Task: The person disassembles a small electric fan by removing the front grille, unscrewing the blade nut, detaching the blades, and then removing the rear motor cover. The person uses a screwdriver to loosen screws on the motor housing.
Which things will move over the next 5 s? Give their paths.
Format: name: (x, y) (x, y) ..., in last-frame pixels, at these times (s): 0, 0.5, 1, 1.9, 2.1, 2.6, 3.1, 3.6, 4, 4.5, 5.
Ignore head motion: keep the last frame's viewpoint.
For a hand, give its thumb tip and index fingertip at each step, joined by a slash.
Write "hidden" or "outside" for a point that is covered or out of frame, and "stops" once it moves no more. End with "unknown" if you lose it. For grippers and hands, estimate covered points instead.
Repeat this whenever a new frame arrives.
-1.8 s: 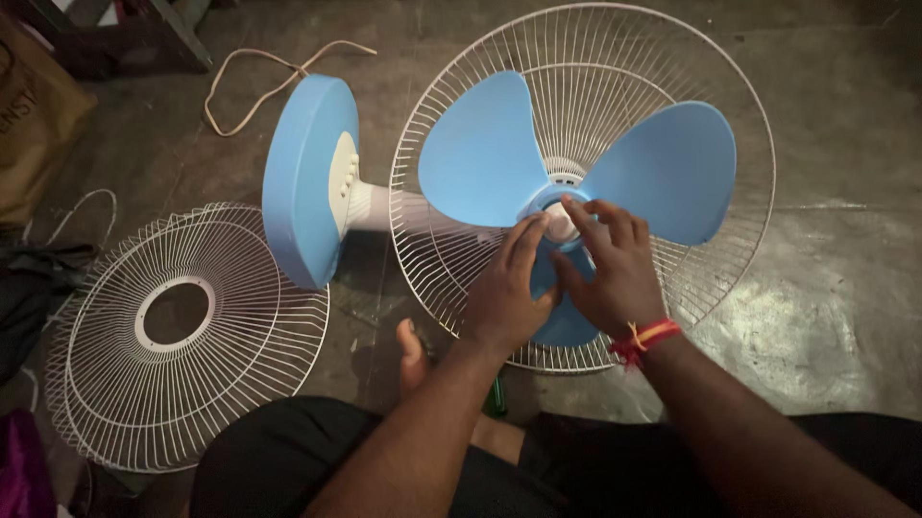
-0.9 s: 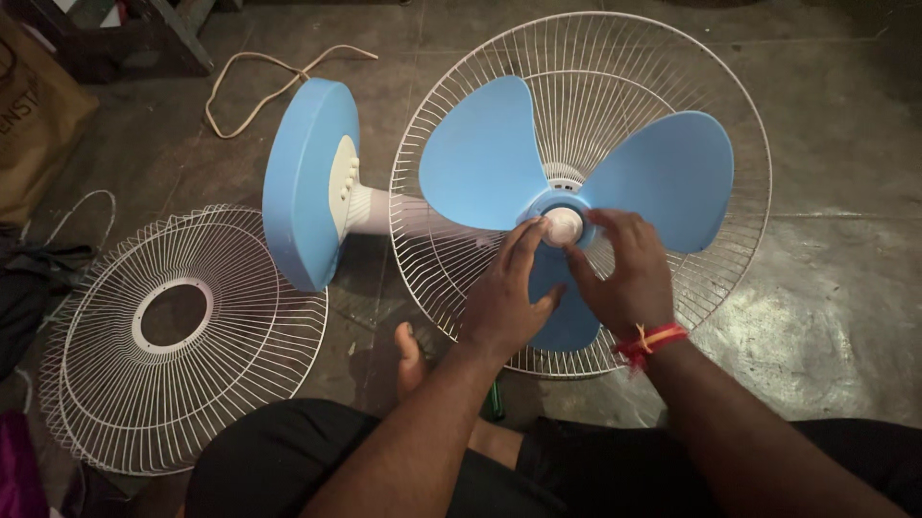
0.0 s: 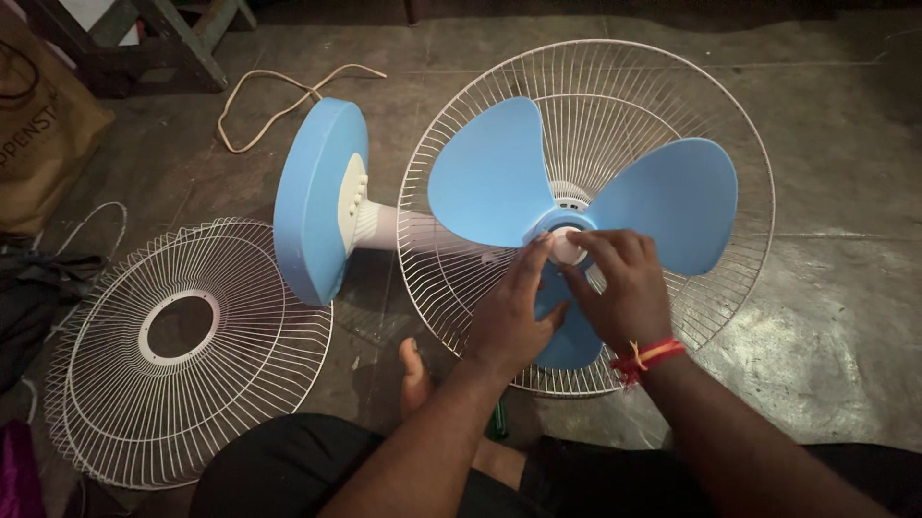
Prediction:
white blade nut: (566, 245) (565, 247) (568, 242) (564, 240) (564, 239) (566, 242) (567, 238) (554, 257) (557, 272) (667, 210) (792, 324)
left hand: (571, 306)/(549, 234) (567, 307)/(546, 234) (573, 301)/(547, 231) (560, 305)/(543, 232) (553, 304)/(545, 231) (567, 303)/(545, 232) (556, 305)/(547, 238) (543, 302)/(543, 236) (543, 299)/(548, 237) (564, 300)/(543, 226) (505, 266)/(442, 225)
right hand: (567, 267)/(576, 235) (558, 265)/(558, 229) (556, 261)/(590, 251) (561, 284)/(571, 228) (554, 286)/(558, 236) (567, 280)/(589, 234) (562, 270)/(583, 248) (551, 302)/(573, 262) (547, 297)/(560, 248) (648, 243)/(667, 193) (781, 303)/(797, 310)

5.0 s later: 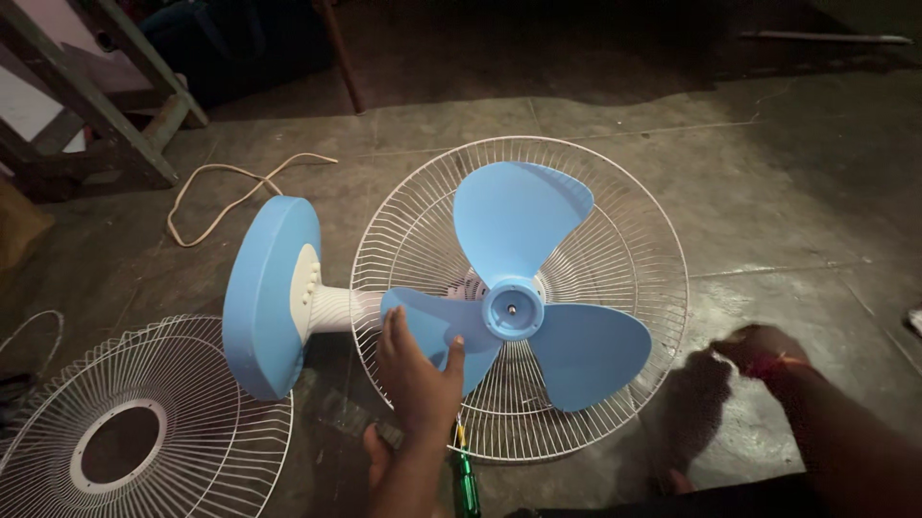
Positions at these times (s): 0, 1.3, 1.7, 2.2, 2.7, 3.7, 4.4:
left hand: (458, 338)/(395, 305) (495, 309)/(462, 286) (497, 319)/(471, 298) (502, 320)/(482, 308) (492, 315)/(480, 307) (507, 321)/(485, 314) (512, 321)/(493, 315)
right hand: (713, 341)/(728, 346) (511, 334)/(537, 283) (506, 324)/(535, 296) (505, 324)/(532, 302) (506, 319)/(528, 291) (509, 326)/(530, 302) (517, 323)/(528, 305)

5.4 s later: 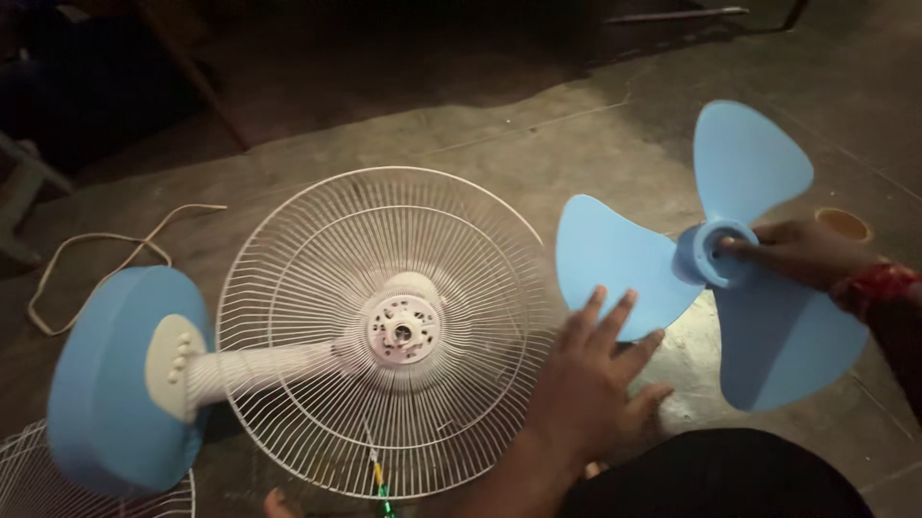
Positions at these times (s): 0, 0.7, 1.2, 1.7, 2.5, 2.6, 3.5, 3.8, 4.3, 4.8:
blue three-blade fan propeller: (719, 252) (668, 317) (665, 325) (652, 335) stops
blue and white fan body with rear grille: (360, 348) (360, 348) (360, 348) (359, 340) (358, 344) (352, 335) (341, 303) (337, 305) (348, 319) (350, 316)
left hand: (670, 391)/(663, 331) (637, 435)/(615, 390) (479, 427)/(476, 413) (186, 373)/(216, 380) (170, 377)/(242, 367) (154, 382)/(233, 364) (173, 380)/(202, 358) (175, 392)/(216, 365) (178, 389)/(213, 398) (205, 380)/(227, 395)
right hand: (723, 248)/(731, 255) (671, 307)/(689, 319) (646, 268)/(671, 269) (517, 260)/(526, 254) (544, 237)/(532, 271) (555, 234)/(534, 265) (665, 223)/(567, 253) (648, 229)/(580, 293) (559, 255)/(537, 290) (548, 261)/(531, 299)

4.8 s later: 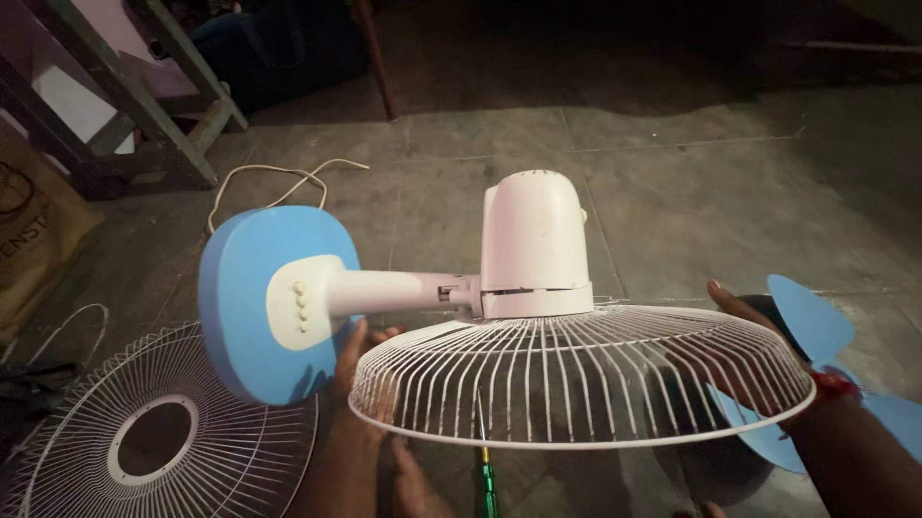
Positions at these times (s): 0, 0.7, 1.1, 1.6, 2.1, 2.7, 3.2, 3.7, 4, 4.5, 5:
blue and white fan body with rear grille: (478, 295) (480, 313) (486, 304) (494, 292) (488, 290) (489, 295) (488, 295) (495, 296) (495, 307) (500, 313) (496, 305)
green-handled screwdriver: (486, 462) (486, 462) (486, 462) (486, 462) (486, 462) (479, 449) (469, 454) (430, 438) (479, 448) (589, 394) (625, 330)
left hand: (357, 323)/(377, 340) (377, 347)/(410, 362) (392, 351)/(410, 359) (403, 346)/(407, 360) (413, 358)/(401, 363) (514, 490)/(482, 485) (495, 478)/(473, 485) (446, 456)/(417, 473) (489, 462)/(467, 482) (569, 462)/(541, 441) (514, 400)/(473, 350)
right hand: (712, 282)/(675, 318) (699, 297)/(672, 332) (707, 298)/(707, 285) (638, 413)/(606, 441) (609, 403)/(583, 424) (617, 394)/(590, 425) (617, 393)/(591, 430) (610, 407)/(605, 426) (598, 423)/(602, 438) (576, 387)/(556, 406) (621, 337)/(625, 314)

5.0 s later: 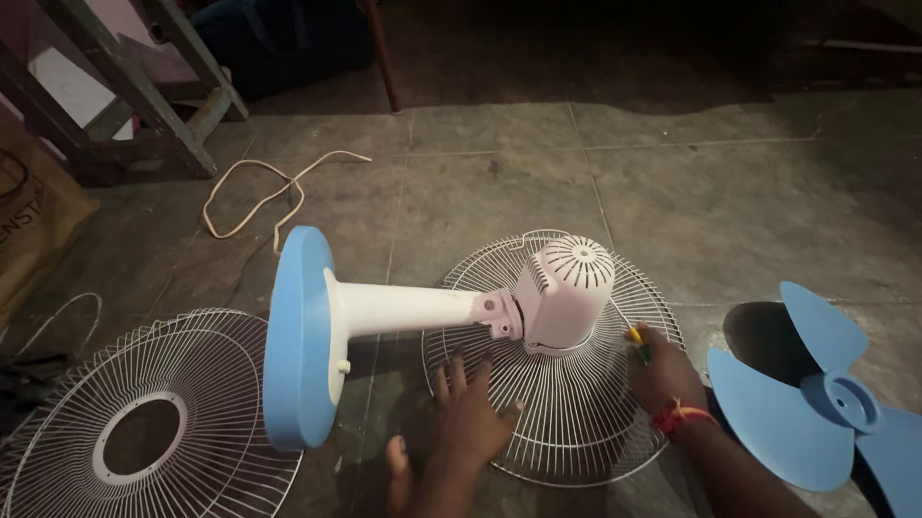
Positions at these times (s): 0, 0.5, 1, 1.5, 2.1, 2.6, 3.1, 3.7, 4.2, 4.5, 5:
blue and white fan body with rear grille: (509, 314) (512, 339) (519, 345) (551, 340) (552, 350) (561, 352) (559, 349) stops
green-handled screwdriver: (638, 342) (639, 359) (663, 333) (632, 345) (658, 364) (660, 363) (669, 360) (673, 355) stops
left hand: (526, 412)/(484, 359) (530, 425)/(473, 372) (535, 388)/(496, 375) (609, 338)/(550, 297) (631, 384)/(557, 301) (626, 387)/(563, 303) (627, 385)/(561, 307) (640, 378)/(572, 298) (636, 376)/(569, 297) stops
right hand: (635, 351)/(639, 326) (642, 369)/(648, 372) (649, 327)/(633, 323) (631, 324)/(611, 314) (630, 320)/(613, 327) (633, 324)/(623, 325) (632, 325)/(624, 339) (626, 318)/(621, 327) (635, 324)/(633, 324) (631, 322)/(633, 324) (631, 317)/(628, 325)

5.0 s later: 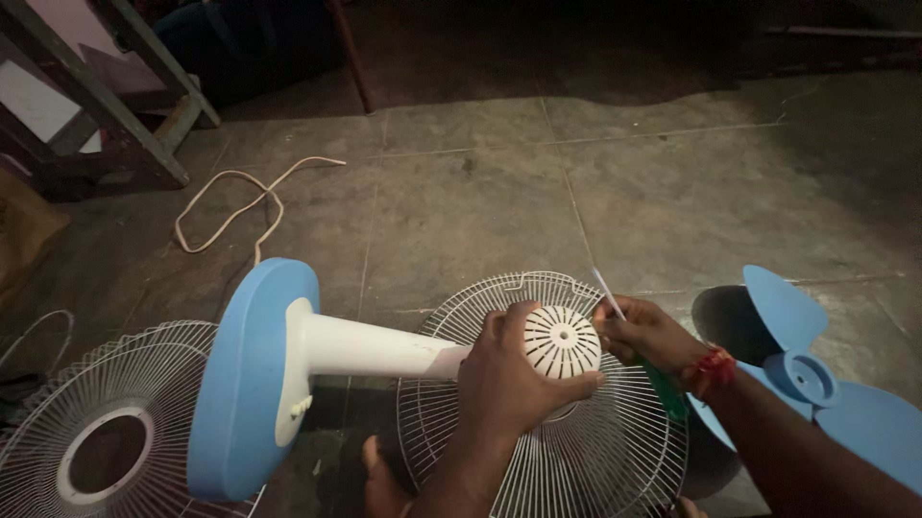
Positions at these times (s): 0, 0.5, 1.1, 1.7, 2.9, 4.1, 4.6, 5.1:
blue and white fan body with rear grille: (526, 354) (535, 357) (523, 355) (488, 341) (535, 315) (524, 343) stops
green-handled screwdriver: (641, 350) (641, 354) (647, 355) (638, 379) (614, 397) (549, 409) stops
left hand: (597, 384)/(531, 307) (602, 386)/(536, 306) (587, 382)/(523, 302) (440, 326)/(374, 321) (500, 248)/(500, 253) (525, 403)/(480, 332) (530, 413)/(475, 336) (533, 412)/(479, 332)
right hand: (599, 319)/(597, 328) (596, 326)/(589, 336) (596, 314)/(595, 335) (600, 305)/(606, 349) (565, 367)/(569, 379) (506, 433)/(515, 436) (526, 415)/(503, 443) (527, 426)/(501, 446)

